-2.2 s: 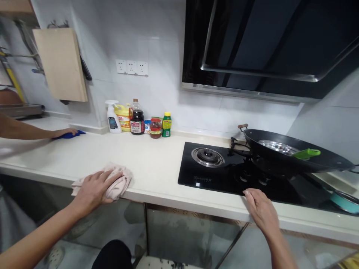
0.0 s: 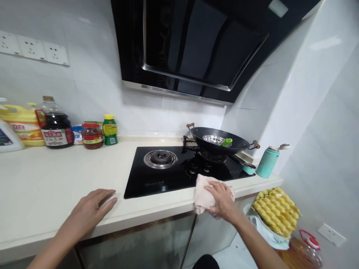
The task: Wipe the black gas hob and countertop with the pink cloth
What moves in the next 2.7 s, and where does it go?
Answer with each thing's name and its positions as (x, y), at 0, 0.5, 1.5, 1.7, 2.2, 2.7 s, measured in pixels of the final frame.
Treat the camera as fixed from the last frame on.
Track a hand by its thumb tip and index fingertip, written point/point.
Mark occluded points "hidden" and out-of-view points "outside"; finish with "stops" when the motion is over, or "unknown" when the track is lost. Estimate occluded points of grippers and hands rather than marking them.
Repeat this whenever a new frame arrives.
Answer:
pink cloth: (210, 194) (218, 193) (163, 187) stops
small teal thermos lid cup: (249, 169) (249, 169) (249, 169) (249, 169) (249, 168) (229, 179)
left hand: (116, 199)/(115, 194) (116, 200)/(118, 194) (162, 196)/(162, 180) (168, 197)/(169, 183) stops
right hand: (209, 209)/(204, 188) (214, 194)/(210, 184) (231, 177)/(232, 182) (246, 174)/(256, 174) (242, 168)/(252, 172) (225, 184)/(229, 176)

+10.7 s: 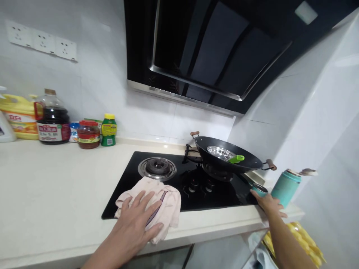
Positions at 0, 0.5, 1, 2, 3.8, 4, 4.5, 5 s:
pink cloth: (153, 206) (155, 207) (160, 203) (229, 191) (182, 166) (171, 161) (183, 180) (176, 194)
left hand: (158, 222)/(162, 203) (160, 224)/(166, 205) (154, 229)/(162, 206) (143, 194)/(147, 192) (144, 195)/(147, 194) (144, 195)/(148, 194) (145, 195)/(150, 192) (144, 196)/(149, 191)
right hand: (251, 188)/(263, 194) (227, 190)/(227, 187) (155, 219)/(153, 204) (219, 180)/(220, 182) (174, 164)/(176, 162) (165, 161)/(167, 159) (172, 171)/(178, 170) (168, 199)/(170, 194)

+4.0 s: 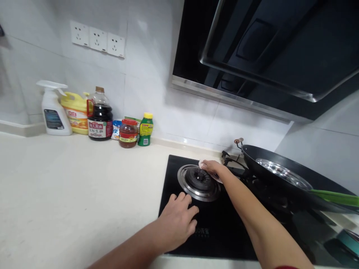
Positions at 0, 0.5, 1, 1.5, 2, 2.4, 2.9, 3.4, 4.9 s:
pink cloth: (209, 170) (230, 200) (234, 226) (308, 265) (320, 248) (285, 266) outside outside (199, 229)
left hand: (195, 220)/(198, 217) (196, 220)/(199, 213) (194, 220)/(197, 212) (194, 219)/(198, 212) (195, 217)/(198, 211) (196, 218)/(198, 210) (191, 235)/(194, 215) (166, 252)/(166, 210) (223, 230)/(213, 207)
right hand: (202, 169)/(203, 166) (216, 185)/(222, 184) (224, 230)/(224, 222) (306, 254)/(298, 241) (296, 227)/(294, 224) (266, 255)/(262, 247) outside/(166, 244) (174, 232)/(167, 223) (290, 252)/(279, 242)

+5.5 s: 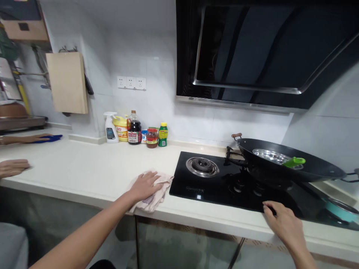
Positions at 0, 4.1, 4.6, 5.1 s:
pink cloth: (151, 192) (210, 155) (223, 162) (228, 172)
left hand: (162, 185)/(162, 178) (221, 158)/(219, 153) (237, 168)/(234, 162) (239, 178)/(241, 174)

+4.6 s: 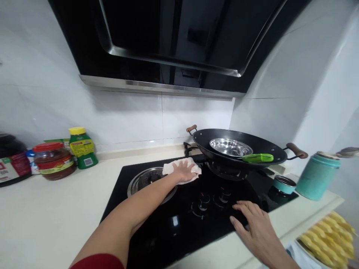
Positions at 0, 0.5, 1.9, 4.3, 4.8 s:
pink cloth: (182, 170) (189, 186) (144, 167) (128, 228) (119, 190)
left hand: (199, 173)/(195, 164) (203, 191)/(204, 181) (159, 163)/(155, 157) (139, 245)/(146, 211) (130, 186)/(130, 172)

